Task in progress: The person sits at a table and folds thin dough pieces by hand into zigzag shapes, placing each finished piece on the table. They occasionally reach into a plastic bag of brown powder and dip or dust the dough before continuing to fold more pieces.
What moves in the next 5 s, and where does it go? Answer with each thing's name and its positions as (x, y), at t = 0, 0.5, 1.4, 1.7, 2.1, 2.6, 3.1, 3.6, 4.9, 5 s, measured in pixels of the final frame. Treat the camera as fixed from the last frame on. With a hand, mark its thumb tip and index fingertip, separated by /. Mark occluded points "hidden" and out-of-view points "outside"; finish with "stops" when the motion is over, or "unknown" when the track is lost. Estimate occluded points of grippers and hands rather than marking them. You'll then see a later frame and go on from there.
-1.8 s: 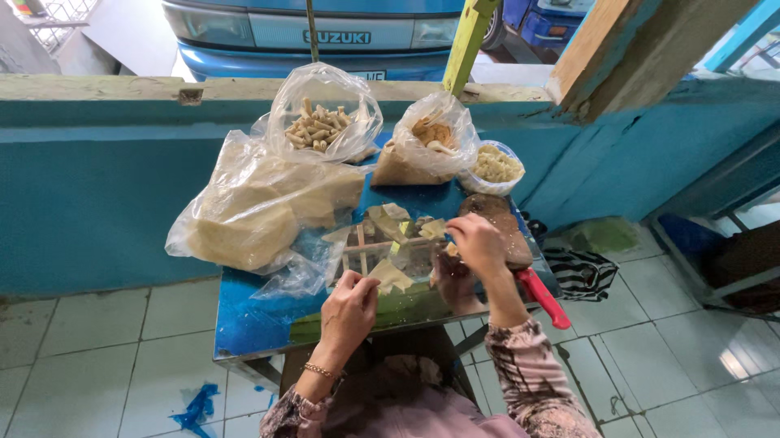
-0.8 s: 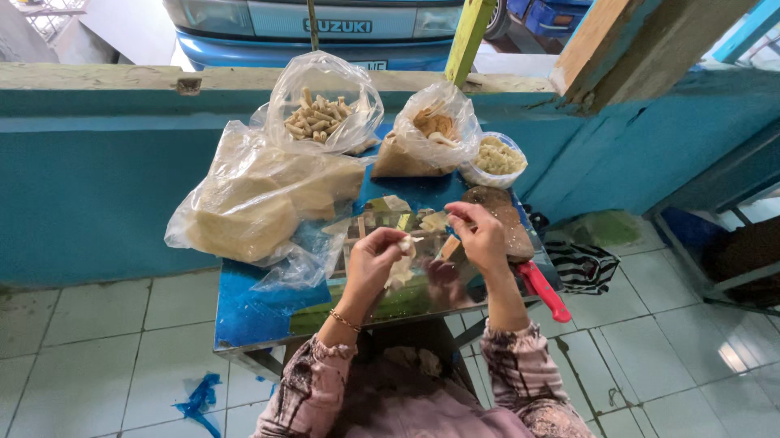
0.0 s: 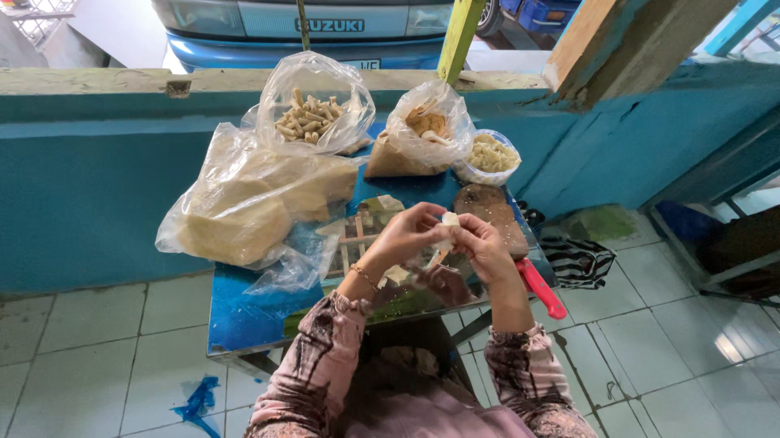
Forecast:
crumpled dough scrap: (448, 223) (432, 238) (405, 221) stops
left hand: (440, 234)/(442, 216) (428, 245)/(427, 241) (394, 246)/(392, 241) (394, 252)/(393, 247) (389, 256)/(390, 252) (380, 256)/(380, 254) (376, 290)/(374, 289) (375, 283)/(372, 281) stops
right hand: (458, 228)/(451, 224) (435, 251)/(429, 230) (440, 206)/(452, 200) (439, 213)/(438, 209) (405, 254)/(404, 250) (393, 257)/(393, 252) (405, 297)/(394, 284) (488, 181)/(489, 165) (401, 265)/(380, 255) (407, 263)/(384, 253)

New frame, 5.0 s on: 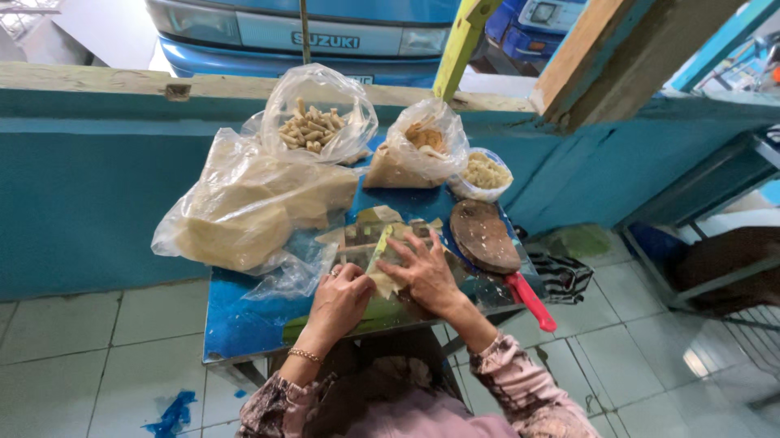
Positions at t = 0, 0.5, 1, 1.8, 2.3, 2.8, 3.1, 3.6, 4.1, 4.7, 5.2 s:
small plastic spoon: (430, 152) (430, 152) hidden hidden (439, 140) (437, 179) (417, 260) (426, 271) (436, 272) (470, 265) (473, 261)
left hand: (370, 291)/(369, 290) (369, 292)/(368, 289) (370, 292)/(370, 291) (369, 293)/(367, 290) (366, 289)/(365, 287) (366, 286)/(365, 284) (365, 288)/(364, 285) (364, 289)/(362, 286) (369, 304)/(369, 300) (457, 319)/(451, 285) (454, 308)/(447, 292)
right hand: (401, 274)/(378, 263) (449, 144)/(450, 137) (432, 136)/(433, 137) (428, 140)/(431, 142) (443, 133)/(446, 136) (449, 179)/(442, 182) (437, 265)/(433, 268) (446, 277)/(442, 279) (454, 279)/(448, 283) (490, 274)/(486, 273) (495, 271)/(490, 269)

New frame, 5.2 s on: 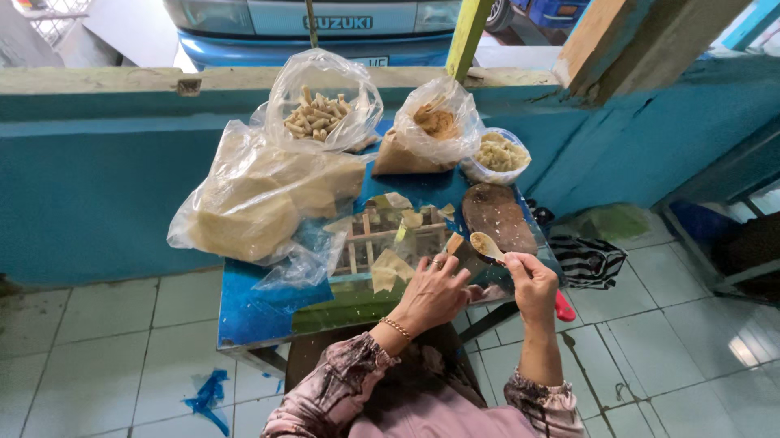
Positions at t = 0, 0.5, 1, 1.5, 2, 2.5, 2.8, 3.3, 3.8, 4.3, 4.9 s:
small plastic spoon: (487, 247) (485, 250) (481, 254) (476, 256) (452, 261) (419, 266) (420, 268) (405, 269) (406, 266) (413, 261) (432, 128)
left hand: (468, 296)/(461, 279) (472, 310)/(461, 289) (429, 292)/(422, 287) (388, 276)/(384, 276) (393, 286)/(388, 285) (394, 286)/(394, 277) (386, 281)/(394, 277) (379, 270)/(378, 261) (384, 280)/(394, 271) (385, 278)/(389, 272) (382, 277)/(386, 272)
right hand: (512, 257)/(507, 255) (508, 260)/(505, 258) (504, 262)/(500, 262) (499, 265)/(496, 264) (474, 268)/(470, 272) (442, 268)/(440, 269) (444, 272)/(443, 271) (428, 271)/(428, 266) (423, 269)/(420, 260) (430, 256)/(427, 251) (442, 118)/(447, 108)

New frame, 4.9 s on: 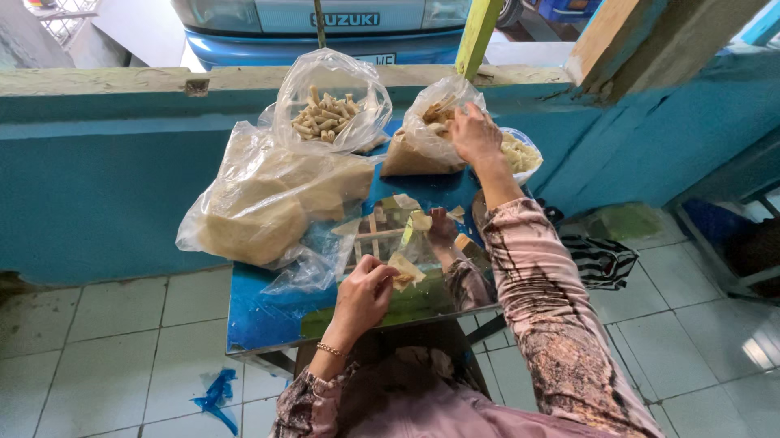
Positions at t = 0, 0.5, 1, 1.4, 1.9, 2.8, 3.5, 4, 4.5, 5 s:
left hand: (390, 280)/(395, 274) (391, 280)/(395, 273) (381, 266)/(383, 258) (388, 283)/(390, 276) (390, 265)/(382, 264) (404, 279)/(404, 273) (405, 281)/(406, 277) (393, 277)/(395, 270) (386, 278)/(383, 272) (381, 287)/(376, 278)
right hand: (451, 118)/(456, 107) (452, 104)/(485, 68) (435, 186)/(436, 171) (428, 286)/(427, 273) (418, 269)/(423, 266) (419, 274)/(426, 269) (421, 273)/(426, 268) (417, 279)/(414, 267) (406, 287)/(399, 275) (402, 285)/(399, 278)

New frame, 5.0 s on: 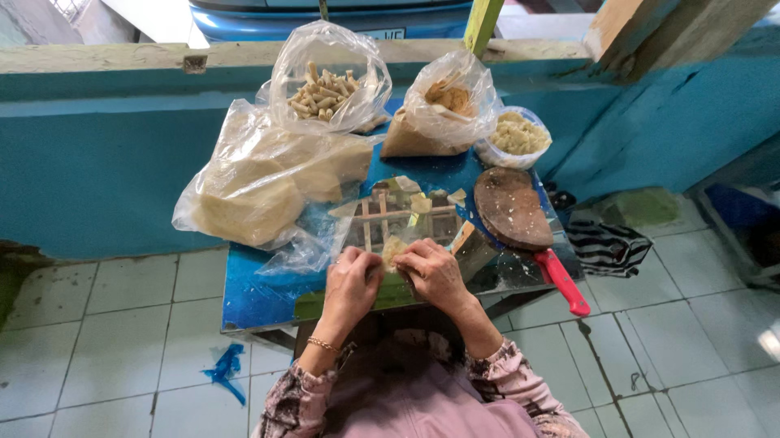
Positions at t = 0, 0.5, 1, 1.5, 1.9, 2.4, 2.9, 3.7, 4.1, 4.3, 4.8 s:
left hand: (379, 269)/(375, 261) (394, 259)/(392, 258) (398, 253)/(395, 250) (386, 251)/(386, 250) (393, 257)/(391, 256) (391, 251)/(389, 254) (399, 265)/(396, 264) (390, 250)/(390, 242) (384, 243)/(383, 242) (388, 262)/(385, 253) (385, 272)/(383, 270)
right hand: (400, 268)/(397, 261) (402, 267)/(402, 259) (407, 256)/(408, 249) (404, 258)/(402, 253) (400, 252)/(404, 247) (400, 258)/(402, 252) (406, 256)/(408, 251) (398, 271)/(398, 238) (400, 244)/(396, 233) (397, 168)/(385, 155) (427, 202)/(429, 195)

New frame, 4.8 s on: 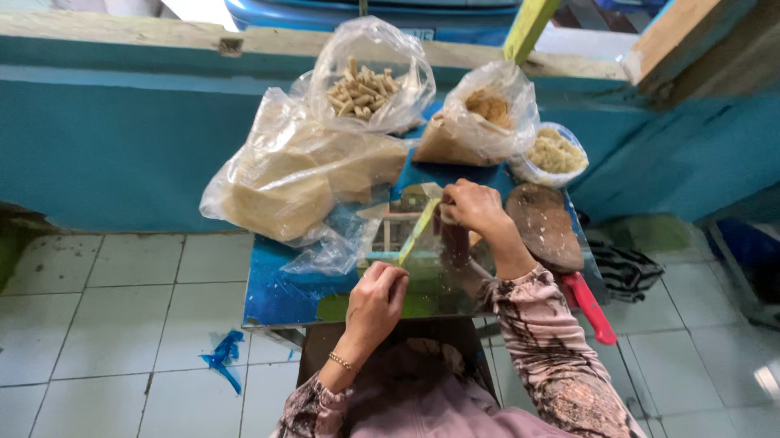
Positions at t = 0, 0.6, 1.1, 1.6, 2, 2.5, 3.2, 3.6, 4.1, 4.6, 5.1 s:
large plastic bag of dough sheets: (300, 172) (300, 172) (300, 172) (300, 172) (300, 172) (300, 172) (297, 194) (299, 197) (300, 198) (299, 195) (297, 192)
left hand: (405, 279)/(404, 277) (398, 278)/(399, 272) (343, 271)/(329, 256) (330, 269)/(325, 260) (333, 270)/(326, 260) (328, 268)/(325, 269) (315, 294)/(319, 295) (342, 329)/(338, 328) (339, 255)/(355, 221) (339, 189)/(336, 165) (338, 192)/(330, 172)
right hand: (448, 210)/(451, 203) (363, 186)/(358, 182) (396, 223)/(387, 212) (387, 257)/(377, 249) (389, 120)/(385, 119) (362, 240)/(364, 208) (349, 267)/(359, 249) (346, 332)/(354, 303) (339, 319)/(329, 313) (342, 321)/(332, 316) (346, 298)/(337, 293)

